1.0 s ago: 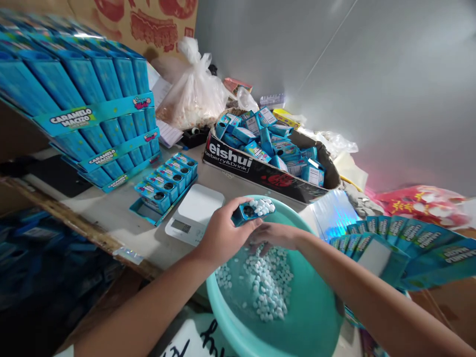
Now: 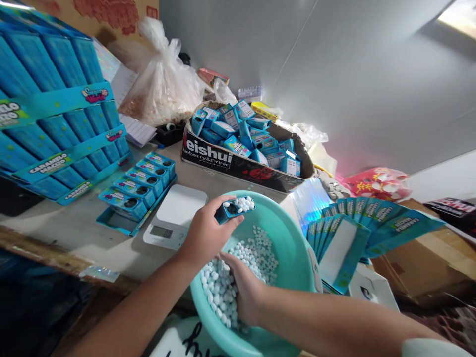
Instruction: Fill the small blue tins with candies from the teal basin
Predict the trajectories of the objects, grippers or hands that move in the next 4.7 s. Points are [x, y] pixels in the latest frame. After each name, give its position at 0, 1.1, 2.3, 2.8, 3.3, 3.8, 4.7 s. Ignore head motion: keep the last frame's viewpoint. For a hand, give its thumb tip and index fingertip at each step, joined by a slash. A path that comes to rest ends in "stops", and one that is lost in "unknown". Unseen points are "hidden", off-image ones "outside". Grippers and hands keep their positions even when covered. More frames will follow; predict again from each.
small blue candy tin: [231, 210] [243, 238] [242, 232] [243, 236] [243, 233] [243, 226] [178, 196]
handful of pale blue candies: [223, 283] [278, 227] hidden hidden hidden hidden hidden
left hand: [242, 216]/[237, 198] [250, 247]/[258, 233] [251, 242]/[245, 220] [253, 246]/[244, 229] [252, 246]/[246, 231] [255, 238]/[244, 214] [72, 201]/outside
right hand: [220, 250]/[203, 264] [291, 208]/[281, 218] [268, 227]/[259, 228] [271, 227]/[265, 223] [272, 234]/[261, 234] [276, 227]/[275, 215] [242, 288]/[232, 281]

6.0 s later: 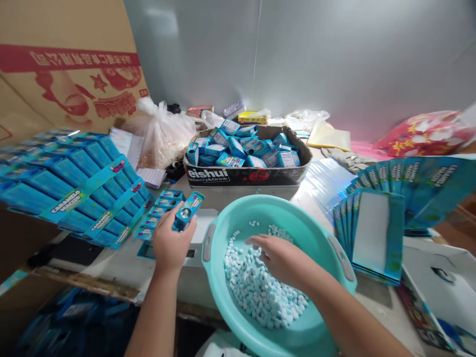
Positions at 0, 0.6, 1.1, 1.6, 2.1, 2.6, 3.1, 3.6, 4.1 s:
small blue candy tin: [189, 210] [217, 211] [215, 209] [194, 216] [189, 218] [189, 218] [189, 218] [205, 192] [205, 204]
left hand: [195, 216]/[185, 201] [216, 224]/[228, 213] [214, 228]/[229, 217] [199, 222]/[195, 208] [126, 241]/[109, 236] [120, 256]/[110, 263] [181, 233]/[165, 217] [193, 209]/[210, 208] [194, 213]/[198, 204]
right hand: [263, 252]/[245, 241] [269, 259]/[245, 253] [273, 252]/[251, 244] [259, 247]/[252, 244] [251, 296]/[248, 285] [249, 269]/[250, 277] [251, 266]/[250, 273] [256, 266]/[252, 270] [262, 268]/[254, 269]

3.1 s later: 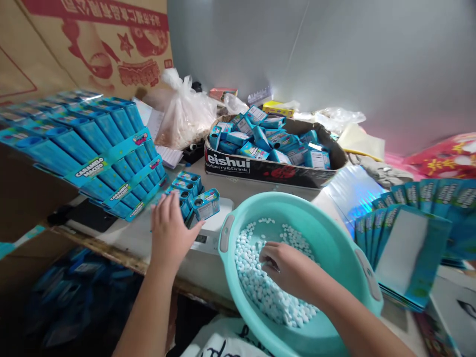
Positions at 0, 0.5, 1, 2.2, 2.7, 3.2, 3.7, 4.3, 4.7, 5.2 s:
small blue candy tin: [206, 204] [242, 182] [231, 195] [215, 211] [215, 211] [215, 211] [219, 205] [220, 203] [219, 204] [205, 203]
left hand: [198, 219]/[185, 200] [229, 199]/[249, 200] [220, 202]/[225, 193] [163, 219]/[158, 209] unknown
right hand: [268, 266]/[267, 272] [275, 267]/[270, 269] [280, 269]/[272, 270] [278, 263]/[273, 269] [274, 257]/[271, 263] [264, 243]/[259, 247] [276, 291]/[268, 293] [279, 291]/[271, 297] [280, 289]/[270, 290] [276, 290]/[267, 291]

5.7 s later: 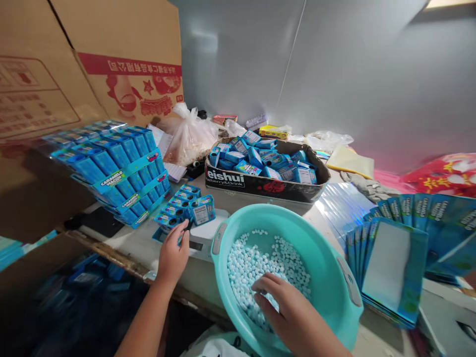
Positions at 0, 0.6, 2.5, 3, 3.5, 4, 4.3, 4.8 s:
left hand: [187, 232]/[189, 222] [184, 260]/[184, 252] [256, 295]/[257, 301] [214, 217]/[214, 220] [203, 204]/[200, 204] [201, 198]/[198, 200] [201, 200]/[198, 198] [235, 222]/[236, 221]
right hand: [255, 292]/[251, 299] [252, 298]/[248, 301] [267, 306]/[262, 305] [264, 309]/[260, 303] [264, 310]/[259, 301] [262, 309]/[258, 298] stops

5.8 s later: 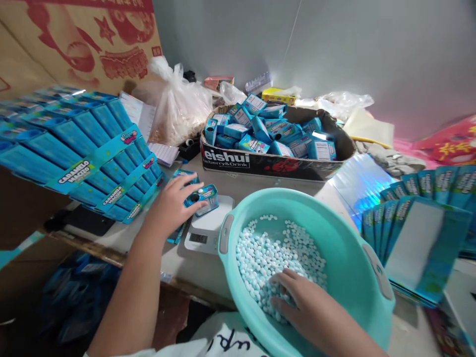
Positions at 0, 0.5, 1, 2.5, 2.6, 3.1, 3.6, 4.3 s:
small blue candy tin: [204, 199] [204, 199] [204, 199] [235, 197] [236, 200] [213, 200] stops
left hand: [205, 202]/[202, 187] [174, 207]/[173, 205] [218, 234]/[220, 232] [237, 214]/[255, 202] [235, 213]/[250, 198] [219, 202]/[206, 190] [277, 282]/[270, 269] [238, 224]/[236, 211]
right hand: [275, 297]/[270, 289] [275, 293]/[269, 288] [275, 294]/[270, 287] [279, 308]/[273, 289] [279, 306]/[274, 289] [281, 304]/[276, 293] [281, 309]/[269, 283] [280, 300]/[272, 295]

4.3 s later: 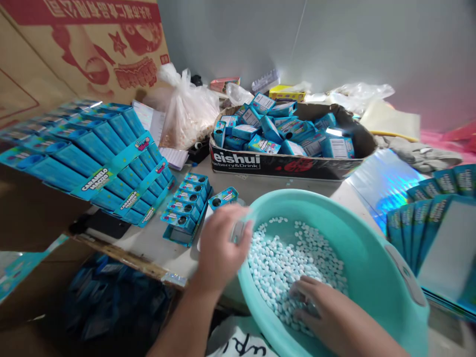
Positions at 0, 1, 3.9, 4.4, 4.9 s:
small round black lid: hidden hidden outside [345, 284] [215, 192]
small bunch of round black lids: hidden hidden outside [361, 315] [361, 287]
left hand: [253, 227]/[251, 213] [155, 233]/[149, 254] [305, 344]/outside [341, 316]/[356, 316] [229, 193]/[225, 193]

